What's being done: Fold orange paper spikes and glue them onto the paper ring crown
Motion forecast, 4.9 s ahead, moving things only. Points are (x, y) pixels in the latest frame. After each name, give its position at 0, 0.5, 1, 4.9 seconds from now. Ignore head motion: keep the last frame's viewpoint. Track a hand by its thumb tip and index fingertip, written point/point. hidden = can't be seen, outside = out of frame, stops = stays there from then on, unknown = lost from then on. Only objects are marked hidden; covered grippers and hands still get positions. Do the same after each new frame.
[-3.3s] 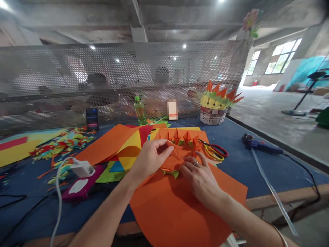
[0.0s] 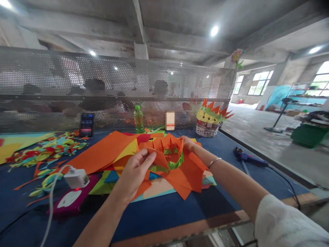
folded orange paper spike: (159, 158) (168, 165) (179, 173) (189, 186)
red and yellow handled scissors: hidden (213, 163) (215, 160) (227, 165)
left hand: (160, 153)/(160, 156) (170, 159)/(170, 163) (181, 169)/(179, 174) (188, 187)/(185, 193)
right hand: (176, 143)/(178, 140) (211, 161)/(212, 157) (216, 164)/(218, 159) unknown

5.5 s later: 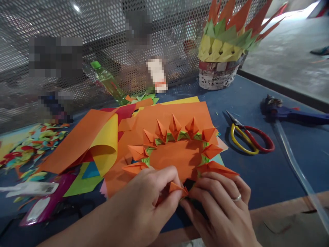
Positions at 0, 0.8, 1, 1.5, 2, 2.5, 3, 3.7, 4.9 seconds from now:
folded orange paper spike: (177, 189) (179, 196) (179, 196) (177, 191) (182, 197) (182, 200) (178, 214) (177, 214) (173, 219)
green paper ring crown with orange spikes: (177, 156) (176, 157) (176, 157) (175, 157) (176, 158) (177, 159) (176, 165) (177, 165) (173, 169)
left hand: (178, 189)/(176, 198) (172, 203)/(180, 197) (172, 199)/(182, 193) (169, 195)/(188, 180) (179, 224)/(195, 186) (169, 202)/(178, 198) (163, 230)/(167, 222) (169, 235)/(164, 220) (156, 211)/(160, 215)
right hand: (188, 195)/(190, 196) (190, 193)/(191, 195) (191, 192)/(191, 195) (189, 193)/(187, 192) (191, 197)/(187, 195) (189, 199)/(187, 197) (176, 210)/(178, 200) (183, 197)/(174, 206) (176, 219)/(171, 195)

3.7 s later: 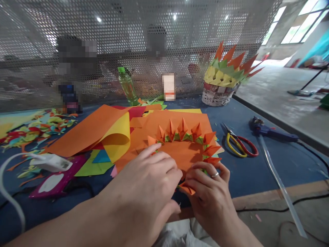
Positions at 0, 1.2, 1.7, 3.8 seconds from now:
green paper ring crown with orange spikes: (184, 157) (181, 159) (183, 140) (186, 143)
left hand: (182, 199)/(178, 189) (170, 183)/(173, 188) (156, 146)/(159, 152) (138, 169)/(134, 159)
right hand: (189, 181)/(181, 186) (187, 191)/(183, 173) (228, 190)/(222, 177) (206, 194)/(201, 176)

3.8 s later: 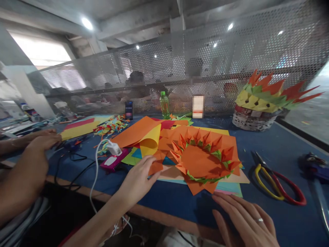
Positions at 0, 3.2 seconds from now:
small orange paper square: (156, 167) (221, 207)
left hand: (159, 169)/(158, 161) (208, 196)/(211, 182)
right hand: (216, 218)/(214, 197) (237, 211)/(234, 210)

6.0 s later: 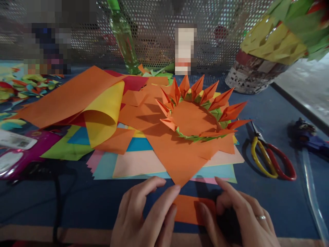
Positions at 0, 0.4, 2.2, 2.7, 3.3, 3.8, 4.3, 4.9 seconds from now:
small orange paper square: (191, 210) (191, 208) (188, 212) (190, 209) (192, 212) (187, 212) (186, 228) (193, 229)
left hand: (162, 201)/(176, 187) (183, 216)/(195, 213) unknown
right hand: (212, 201)/(222, 178) (206, 204)/(219, 179) (216, 218)/(225, 188) (208, 210)/(223, 180) (229, 219)/(214, 197) (192, 212)/(192, 197) (203, 229)/(195, 236) (211, 231)/(202, 236)

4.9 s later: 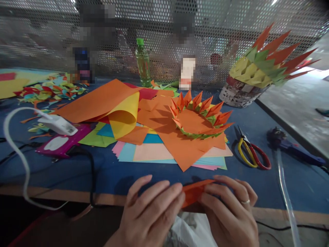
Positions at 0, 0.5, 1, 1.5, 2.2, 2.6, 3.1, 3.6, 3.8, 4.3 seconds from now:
small orange paper square: (194, 192) (196, 183) (195, 180) (192, 178) (192, 177) (192, 177) (192, 176) (193, 178) stops
left hand: (175, 201)/(185, 196) (176, 198)/(186, 194) (179, 196)/(187, 191) (174, 196)/(184, 189) (180, 200)/(187, 190) (190, 208)/(189, 190) (188, 205)/(188, 192) (183, 201)/(187, 192) (182, 201)/(186, 192) (182, 209)/(185, 195)
right hand: (207, 195)/(201, 200) (213, 193)/(205, 198) (200, 196)/(198, 197) (194, 191)/(201, 193) (195, 192)/(202, 195) (196, 191)/(202, 195) (196, 192)/(202, 195) (202, 192)/(202, 184) (205, 193)/(203, 186) (193, 191)/(198, 178)

